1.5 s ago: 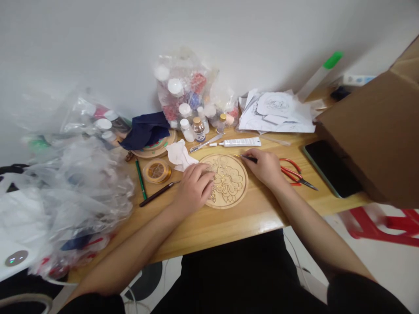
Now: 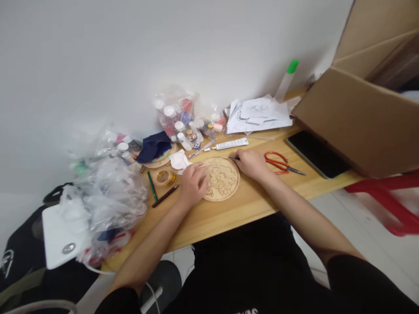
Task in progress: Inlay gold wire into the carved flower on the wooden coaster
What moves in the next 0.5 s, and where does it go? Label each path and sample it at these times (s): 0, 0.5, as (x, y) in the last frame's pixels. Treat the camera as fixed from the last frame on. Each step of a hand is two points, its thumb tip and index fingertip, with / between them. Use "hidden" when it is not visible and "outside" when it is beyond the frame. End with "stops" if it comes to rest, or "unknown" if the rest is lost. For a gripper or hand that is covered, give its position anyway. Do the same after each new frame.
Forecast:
left hand: (206, 176)/(208, 168) (222, 159)/(221, 156)

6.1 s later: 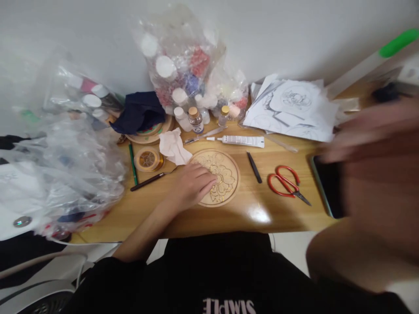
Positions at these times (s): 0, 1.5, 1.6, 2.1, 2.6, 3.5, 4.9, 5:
piece of gold wire: hidden hidden hidden (230, 170) (229, 170) (232, 187) (226, 186) (226, 186)
left hand: (216, 180)/(215, 182) (215, 179)/(215, 181) (217, 179)/(216, 181) (204, 181)/(195, 160) (184, 181)/(191, 164) (180, 187)/(191, 178) (213, 198)/(218, 191) (214, 197)/(217, 189)

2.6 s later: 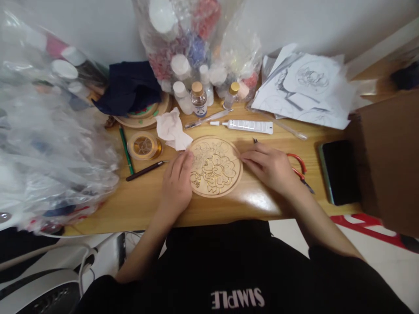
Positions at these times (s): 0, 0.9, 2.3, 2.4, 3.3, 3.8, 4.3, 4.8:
piece of gold wire: (236, 158) (239, 176) (231, 175) stops
left hand: (186, 170)/(194, 151) (182, 177)/(195, 167) (218, 188)/(223, 181) (219, 187)/(222, 178) (222, 188)/(225, 178) stops
right hand: (244, 159)/(238, 159) (243, 177)/(241, 177) (239, 176)/(235, 174) (239, 176)/(236, 175) (235, 177)/(236, 177) stops

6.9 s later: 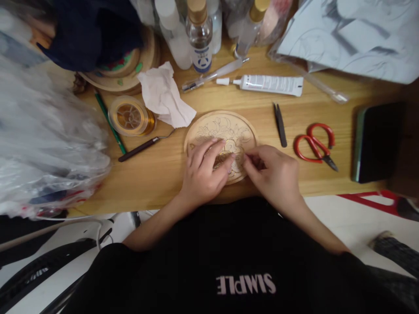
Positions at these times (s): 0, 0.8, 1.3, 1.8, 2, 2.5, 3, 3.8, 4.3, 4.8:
piece of gold wire: (240, 154) (238, 153) (238, 152) (237, 152) (237, 152) (237, 153) (238, 152) (238, 153) (239, 154) (256, 156)
left hand: (227, 166)/(234, 156) (225, 165)/(231, 154) (225, 165)/(232, 156) (224, 164)/(231, 156) (224, 164)/(231, 156) (224, 165)/(232, 156) (222, 165)/(231, 155) (222, 166)/(232, 156) (223, 166)/(233, 156) (251, 156)/(253, 155)
right hand: (245, 156)/(246, 160) (246, 157)/(247, 157) (246, 156)/(246, 157) (246, 156)/(246, 157) (247, 156)/(245, 157) (245, 155)/(245, 157) (245, 156)/(246, 158) (245, 156)/(245, 158) (245, 157)/(245, 158) (260, 159)/(258, 160)

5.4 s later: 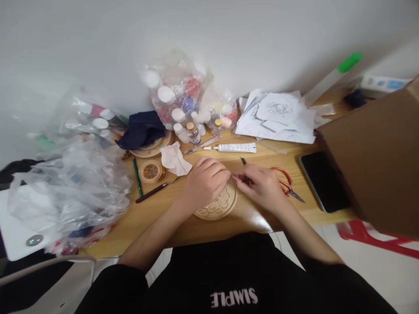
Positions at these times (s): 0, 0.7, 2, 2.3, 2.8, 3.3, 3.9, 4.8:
red-handled scissors: (285, 183) (274, 183) (233, 135) (231, 136) (228, 136) (228, 136) (228, 137) (254, 138)
piece of gold wire: (232, 175) (230, 159) (237, 159) (243, 165) (243, 167) (245, 171) hidden hidden
left hand: (230, 176)/(229, 177) (214, 156)/(214, 159) (218, 152)/(216, 156) (219, 152)/(217, 156) (220, 151)/(218, 154) (220, 151)/(220, 154) (221, 152)/(221, 155) (232, 159)/(232, 167)
right hand: (235, 177)/(235, 181) (269, 172)/(271, 173) (227, 136)/(229, 136) (221, 136)/(226, 140) (217, 136)/(223, 141) (213, 136)/(223, 142) (213, 137)/(225, 145) (241, 128)/(240, 148)

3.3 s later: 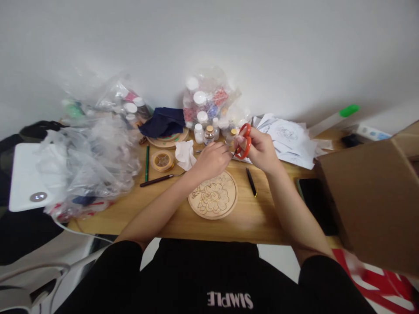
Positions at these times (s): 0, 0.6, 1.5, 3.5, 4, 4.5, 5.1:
red-handled scissors: (242, 144) (242, 145) (265, 149) hidden hidden hidden (246, 176)
piece of gold wire: (249, 179) hidden hidden (209, 228) (215, 231) (228, 217) hidden
left hand: (231, 156)/(228, 159) (231, 157)/(230, 160) (242, 164)/(240, 172) (266, 197)/(261, 219) (260, 188)/(246, 208) (239, 164)/(240, 185) (237, 164)/(246, 171)
right hand: (235, 138)/(239, 146) (234, 139)/(240, 150) (262, 136)/(255, 153) unknown

